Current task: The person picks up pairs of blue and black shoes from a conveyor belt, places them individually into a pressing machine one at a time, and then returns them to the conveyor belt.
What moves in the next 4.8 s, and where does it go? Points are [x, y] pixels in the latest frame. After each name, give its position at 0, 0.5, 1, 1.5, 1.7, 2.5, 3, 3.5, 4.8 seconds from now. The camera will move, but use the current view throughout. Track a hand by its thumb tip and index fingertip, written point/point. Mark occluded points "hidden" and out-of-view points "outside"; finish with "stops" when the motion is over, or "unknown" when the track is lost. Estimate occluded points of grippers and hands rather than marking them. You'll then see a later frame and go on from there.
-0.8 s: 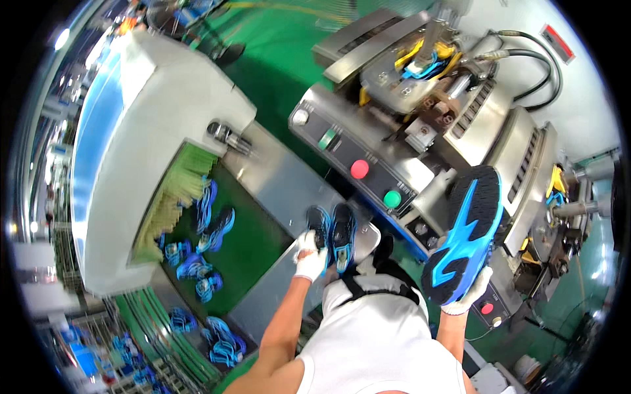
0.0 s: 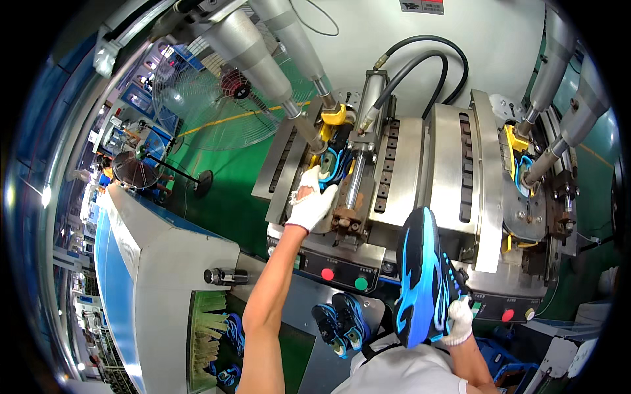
blue and black shoe: [424, 278] [435, 278] [306, 178] [368, 136] [353, 138] [336, 132] stops
blue and black shoe: [334, 163] [333, 161] [276, 264] [313, 377] [317, 378] [329, 375] [328, 385] [337, 375] [312, 393]
blue and black shoe: hidden hidden hidden hidden outside outside outside outside [368, 387]
left hand: [332, 188]/[316, 168] [336, 159]/[314, 151] [276, 290]/[253, 279] [319, 384]/outside [329, 385]/outside [283, 386]/[292, 384] outside outside outside
right hand: [443, 306]/[442, 282] [454, 305]/[454, 290] [330, 167]/[331, 163] [352, 132]/[357, 131] [341, 129]/[347, 122] outside/[302, 381] outside [360, 342]/[351, 332] outside

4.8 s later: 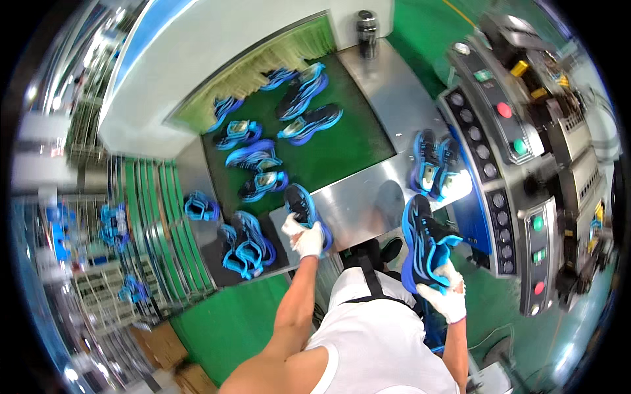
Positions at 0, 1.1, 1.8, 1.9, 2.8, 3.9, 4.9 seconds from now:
blue and black shoe: [306, 215] outside hidden hidden outside outside hidden
blue and black shoe: [426, 246] outside hidden hidden outside outside hidden
blue and black shoe: [263, 185] [263, 185] [263, 185] [263, 185] [484, 148] [584, 242] [580, 230]
blue and black shoe: [581, 227] [581, 227] [581, 227] [581, 227] [581, 227] [567, 220] [410, 170]
left hand: [315, 223]/[293, 215] outside [285, 143]/[276, 145] [255, 157]/[237, 159] [507, 197]/[515, 190] [549, 220]/[551, 195] [383, 164]/[370, 148]
right hand: [420, 288]/[436, 275] outside [457, 298]/[463, 292] [455, 289]/[461, 285] [478, 199]/[498, 178] [581, 247]/[578, 248] [506, 228]/[526, 213]

